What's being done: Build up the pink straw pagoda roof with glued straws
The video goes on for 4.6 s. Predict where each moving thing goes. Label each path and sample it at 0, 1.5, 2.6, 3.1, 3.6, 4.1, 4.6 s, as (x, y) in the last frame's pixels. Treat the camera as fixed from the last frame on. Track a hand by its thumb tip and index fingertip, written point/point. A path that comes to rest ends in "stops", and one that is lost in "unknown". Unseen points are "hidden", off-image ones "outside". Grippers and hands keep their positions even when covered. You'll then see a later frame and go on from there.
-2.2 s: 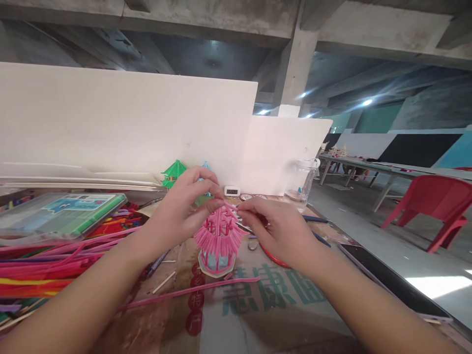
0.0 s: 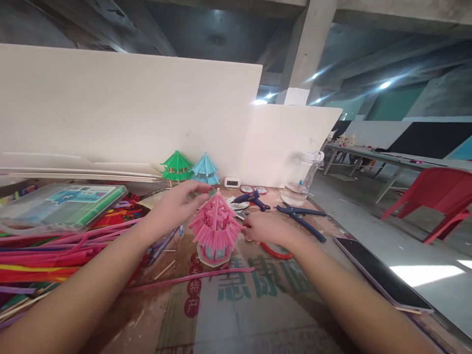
blue hot glue gun: (251, 199) (272, 174) (263, 172) (257, 194) stops
left hand: (211, 193)/(210, 190) (207, 245)/(210, 244) (200, 239)/(193, 250) (204, 242)/(204, 239) (204, 243)/(203, 238) (205, 241)/(206, 229) unknown
right hand: (246, 232)/(254, 242) (260, 186)/(256, 196) (252, 186)/(251, 186) (244, 206)/(252, 209) (244, 208)/(250, 200) stops

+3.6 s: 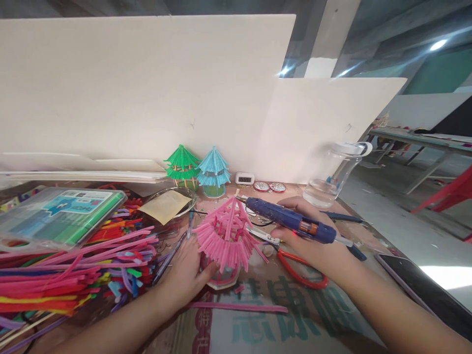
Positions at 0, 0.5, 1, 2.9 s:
left hand: (214, 259)/(213, 250) (215, 257)/(216, 239) unknown

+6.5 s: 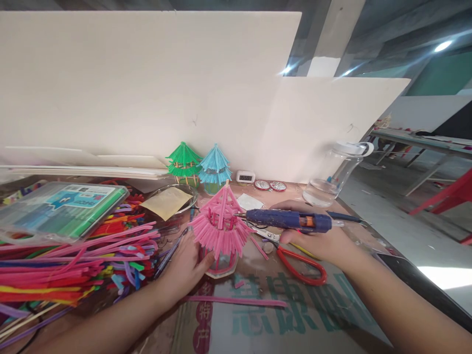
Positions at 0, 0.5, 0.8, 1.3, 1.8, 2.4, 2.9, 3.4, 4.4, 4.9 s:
pink straw pagoda: hidden hidden hidden (220, 229) (221, 236) (222, 234) (223, 231) (225, 237) (229, 255) (229, 255)
blue hot glue gun: (289, 220) (289, 221) (288, 221) (297, 197) (264, 195) (268, 205) stops
short pink straw piece: (260, 247) (260, 247) (260, 247) (260, 247) (260, 247) (260, 247) (257, 244) (285, 211) (250, 249) (253, 250)
right hand: (271, 236)/(268, 221) (270, 235)/(269, 225) (271, 236)/(267, 219) (285, 204)/(284, 221) (260, 200)/(266, 202) (274, 223)/(275, 228) (262, 245)/(261, 248) (274, 219)/(270, 213) (253, 248)/(260, 271) (257, 253)/(264, 270)

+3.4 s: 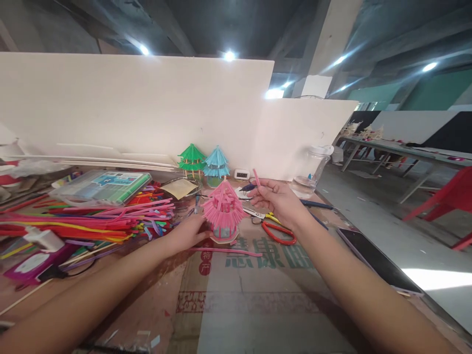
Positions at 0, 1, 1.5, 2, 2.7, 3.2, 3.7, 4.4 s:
short pink straw piece: (257, 178) (233, 186) (235, 190) (237, 184) (232, 190) stops
right hand: (252, 186)/(252, 186) (236, 195)/(240, 209) (239, 200)/(243, 211) (242, 196)/(249, 207) (237, 205)/(243, 214) (236, 204)/(242, 213) (235, 205)/(243, 215) (233, 202)/(242, 216)

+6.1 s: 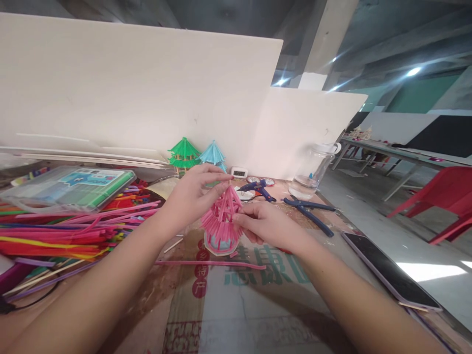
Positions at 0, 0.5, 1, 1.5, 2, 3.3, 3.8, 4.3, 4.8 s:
left hand: (229, 183)/(234, 179) (231, 191)/(225, 182) (232, 192)/(232, 189) (235, 194)/(235, 194) (239, 196)/(239, 200) (225, 191)/(224, 183) (230, 193)/(229, 194) (233, 193)/(232, 196) (233, 194)/(234, 198)
right hand: (235, 216)/(247, 233) (248, 210)/(241, 195) (243, 198)/(236, 192) (244, 197)/(238, 201) (240, 201)/(235, 204) (245, 198)/(239, 204) (241, 198)/(234, 196) (240, 201)/(238, 208) (237, 205)/(241, 219)

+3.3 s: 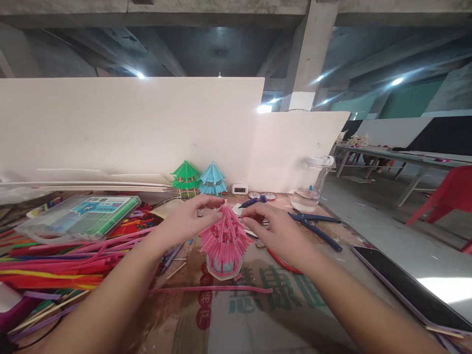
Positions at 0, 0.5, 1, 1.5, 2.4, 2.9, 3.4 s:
left hand: (225, 212)/(224, 204) (230, 214)/(230, 214) (232, 214)/(233, 216) (233, 214)/(234, 218) (226, 217)/(228, 210) (219, 210)/(219, 204) (218, 223)/(223, 223)
right hand: (244, 218)/(239, 224) (241, 218)/(234, 216) (240, 222)/(239, 228) (238, 226)/(242, 239) (241, 232)/(247, 244) (242, 234)/(247, 235) (242, 230)/(235, 222)

